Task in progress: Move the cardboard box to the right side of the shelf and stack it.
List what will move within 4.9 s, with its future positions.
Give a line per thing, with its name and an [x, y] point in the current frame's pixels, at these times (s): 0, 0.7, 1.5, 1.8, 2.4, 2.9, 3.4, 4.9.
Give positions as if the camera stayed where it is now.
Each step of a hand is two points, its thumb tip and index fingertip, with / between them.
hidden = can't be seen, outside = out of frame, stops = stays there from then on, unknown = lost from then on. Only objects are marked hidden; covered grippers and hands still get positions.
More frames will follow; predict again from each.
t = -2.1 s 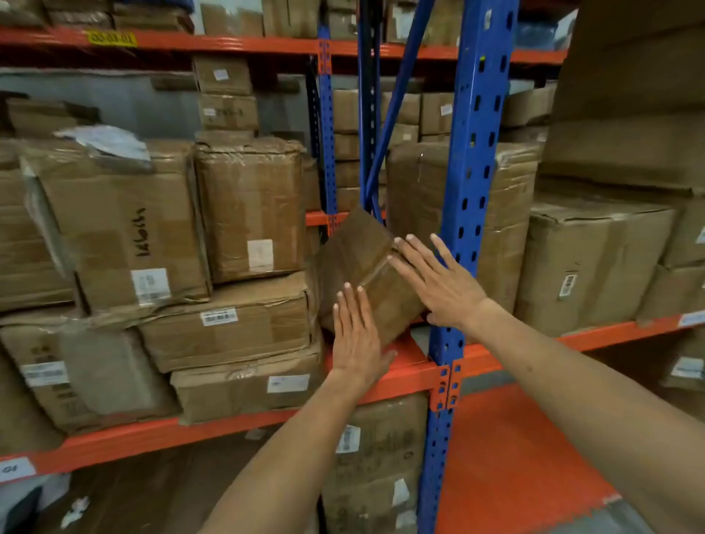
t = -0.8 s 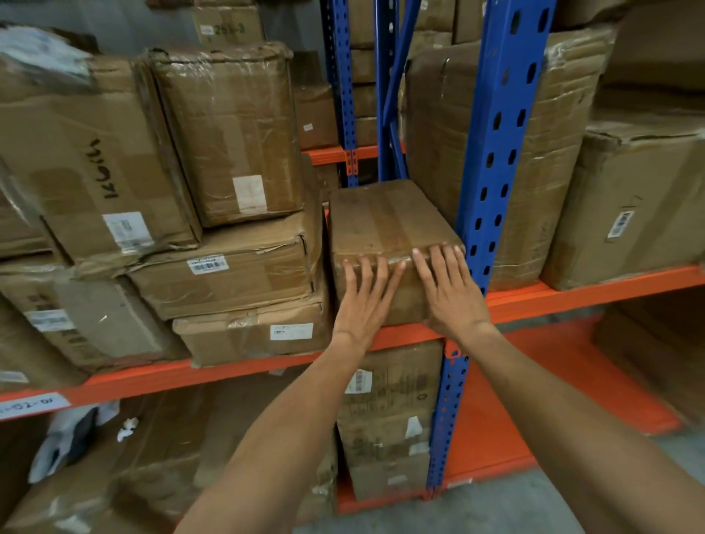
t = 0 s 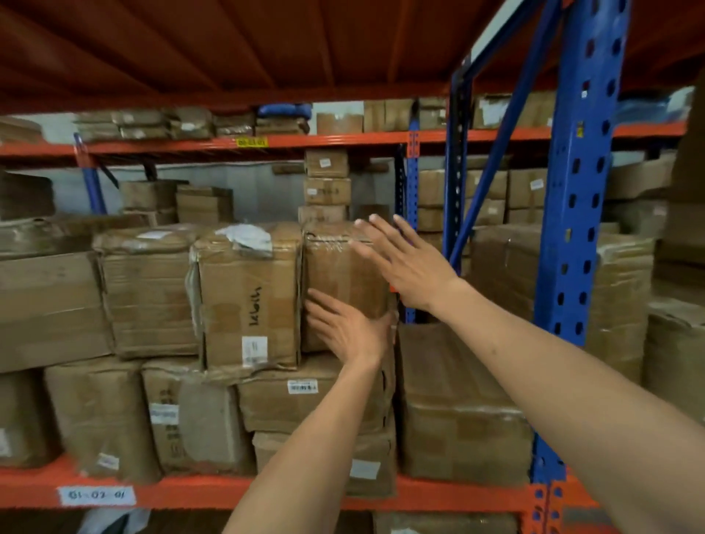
glossy taped box with white label: [345, 281] [362, 282] [386, 276] [446, 309] [458, 338] [457, 360] stops
cardboard box marked 'lebih': [251, 297] [251, 297] [251, 297] [251, 297] [251, 297] [251, 297] [270, 290] [466, 267]
left hand: [396, 310]/[308, 293] [395, 323]/[328, 282] [410, 335]/[372, 264] [416, 378]/[433, 294] [440, 406]/[450, 323] [304, 310]/[218, 274] [314, 347]/[206, 327] [425, 312]/[452, 233]
right hand: [400, 273]/[355, 235] [386, 257]/[323, 246] [430, 294]/[394, 239] [472, 382]/[470, 286] [478, 416]/[487, 315] [369, 309]/[326, 250] [294, 283]/[215, 284] [497, 325]/[495, 269]

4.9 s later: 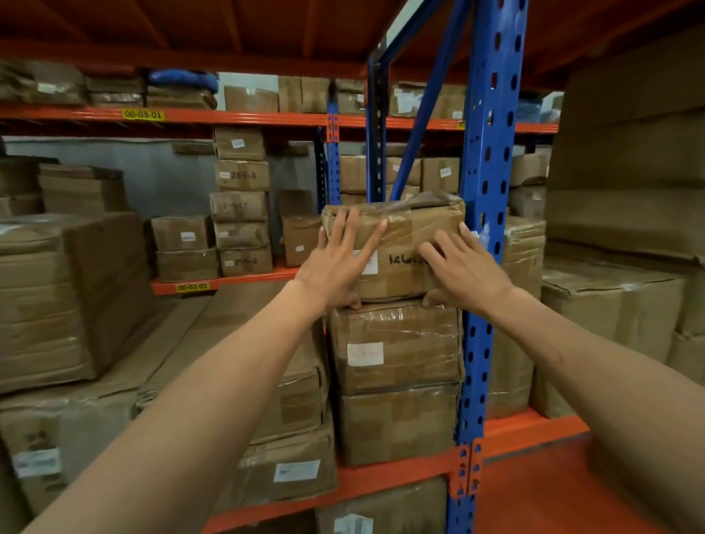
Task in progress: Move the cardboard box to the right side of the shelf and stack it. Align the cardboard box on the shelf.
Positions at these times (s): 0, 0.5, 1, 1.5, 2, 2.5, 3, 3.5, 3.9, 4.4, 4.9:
cardboard box marked 'lebih': [394, 251] [433, 250] stops
creased cardboard box: [61, 297] [61, 297] [61, 297] [55, 297] [193, 293] [272, 301] [274, 298] [268, 308] stops
flat cardboard box marked '6492': outside outside outside outside outside outside outside outside outside outside [40, 221]
left hand: [357, 299]/[381, 217] [250, 290]/[174, 237] [72, 345]/outside [99, 349]/outside [150, 369]/[161, 271] [232, 372]/[249, 284] [226, 377]/[240, 289] outside outside outside outside
right hand: [426, 306]/[421, 252] [314, 252]/[301, 192] [97, 323]/outside [60, 286]/outside [203, 362]/[191, 256] [280, 371]/[274, 271] [258, 367]/[264, 270] [36, 269]/[89, 233] outside outside [93, 185]/[65, 196]

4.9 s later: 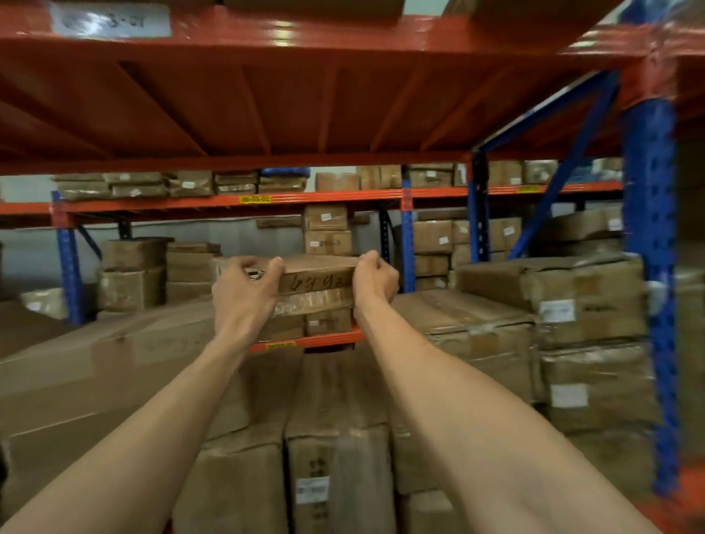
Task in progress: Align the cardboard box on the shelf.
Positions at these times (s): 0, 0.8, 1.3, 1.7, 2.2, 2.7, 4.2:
flat cardboard box marked '6492': [308, 284] [459, 300] [450, 303] [446, 299] [460, 295] stops
large cardboard box marked '3403': [110, 385] [110, 385] [110, 385] [110, 385] [110, 385] [142, 383] [335, 355]
left hand: [277, 254]/[256, 258] [449, 281]/[409, 294] [431, 284]/[429, 313] [432, 288]/[404, 306] [186, 334]/[121, 340] [20, 341]/[48, 363] [245, 312]/[267, 327]
right hand: [373, 256]/[354, 265] [541, 277]/[559, 270] [534, 279]/[560, 268] [527, 279]/[558, 273] [280, 309]/[304, 268] [194, 311]/[225, 317] [388, 302]/[392, 309]

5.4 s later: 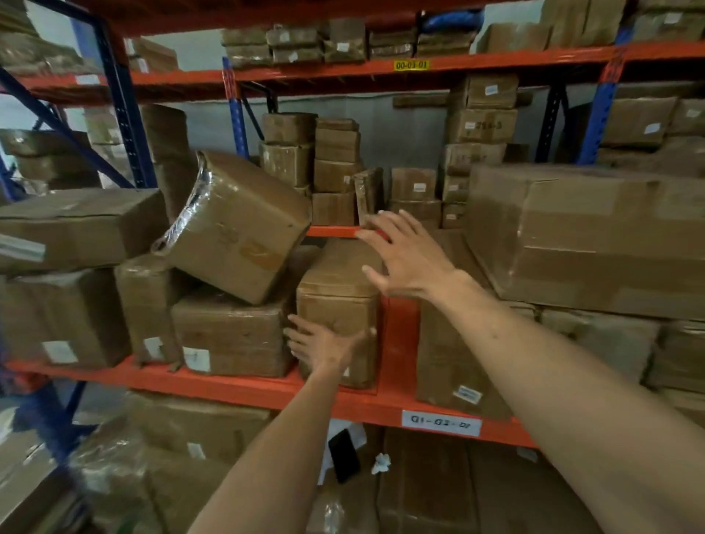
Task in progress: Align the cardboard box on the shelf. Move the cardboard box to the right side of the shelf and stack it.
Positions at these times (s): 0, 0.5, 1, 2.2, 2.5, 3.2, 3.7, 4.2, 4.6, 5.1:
small cardboard box marked '5HR': [342, 308] [338, 300] [349, 313] [371, 321] [367, 319] [363, 351] stops
cardboard box marked '1028': [237, 226] [237, 226] [237, 226] [237, 226] [237, 226] [237, 229] [240, 233] [320, 220] [371, 254] [365, 256]
right hand: [365, 267]/[358, 232] [296, 300]/[337, 270] [378, 293]/[398, 307] [402, 335]/[403, 314] [409, 352]/[396, 310] [245, 228]/[274, 185] [195, 151]/[235, 184] [347, 146]/[353, 173] [427, 199]/[426, 224] [420, 200]/[415, 223]

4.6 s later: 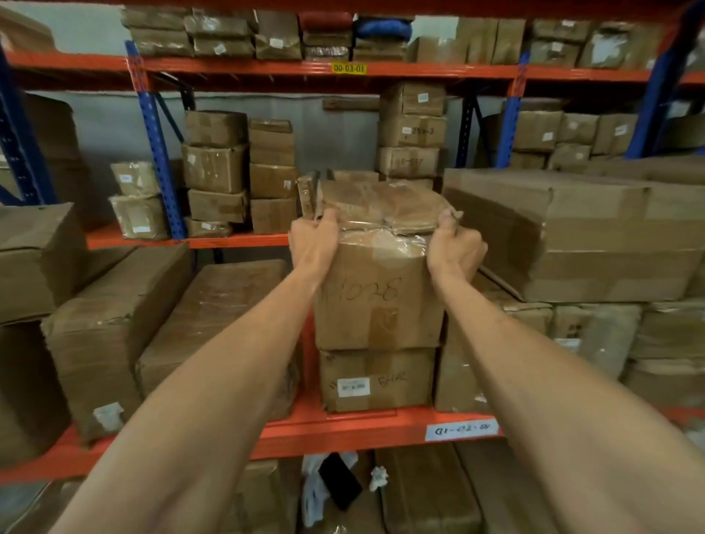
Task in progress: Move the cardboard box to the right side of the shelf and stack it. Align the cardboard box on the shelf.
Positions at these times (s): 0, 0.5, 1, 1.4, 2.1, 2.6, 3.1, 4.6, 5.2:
tape-wrapped box with square label: [215, 325] [215, 325] [215, 325] [215, 325] [191, 357] [210, 351] [234, 343] [229, 328] [269, 324]
left hand: [334, 214]/[341, 235] [325, 220]/[328, 232] [337, 219]/[310, 250] [248, 236]/[239, 264] [173, 370]/[165, 366] [185, 323]/[179, 317] [217, 328]/[203, 323] [197, 291]/[210, 328] [245, 287]/[235, 298]
right hand: [451, 211]/[441, 235] [442, 212]/[430, 235] [436, 212]/[444, 232] [394, 198]/[427, 170] [214, 323]/[246, 293] [235, 336]/[262, 332] [269, 325]/[295, 335] [241, 335]/[266, 311] [292, 357]/[313, 363]

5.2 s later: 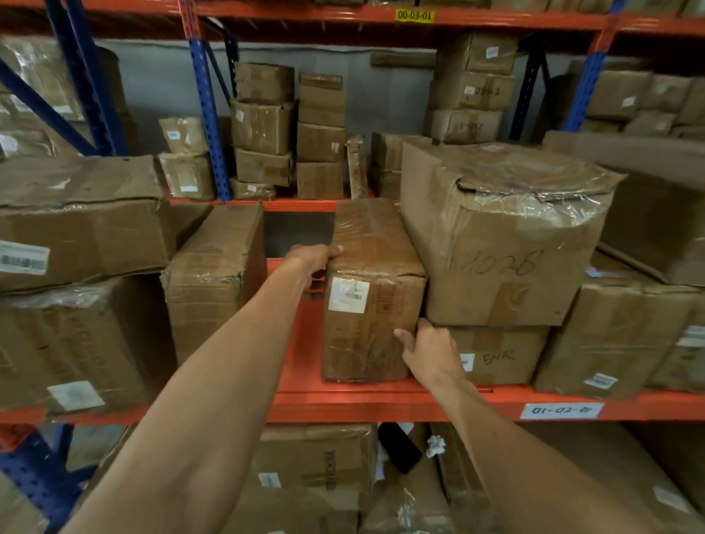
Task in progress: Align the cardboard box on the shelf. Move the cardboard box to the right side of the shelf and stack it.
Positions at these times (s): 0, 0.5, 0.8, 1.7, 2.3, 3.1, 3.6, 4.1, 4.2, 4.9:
narrow worn cardboard box: [215, 281] [215, 281] [215, 281] [215, 281] [215, 295] [262, 306] [272, 310] [272, 317] stops
left hand: [347, 251]/[333, 263] [346, 249]/[345, 291] [342, 250]/[348, 289] [297, 289]/[288, 308] [256, 346]/[155, 311] [250, 384]/[265, 326] [254, 354]/[271, 328] [161, 288]/[145, 256] [101, 242]/[43, 197] [5, 247]/[1, 192]
right hand: [399, 327]/[417, 334] [390, 302]/[391, 245] [409, 284]/[398, 266] [407, 275]/[401, 283] [266, 317]/[225, 247] [294, 387]/[291, 331] [304, 358]/[299, 326] [240, 317]/[258, 304] [203, 297]/[243, 261] [105, 178]/[159, 206]

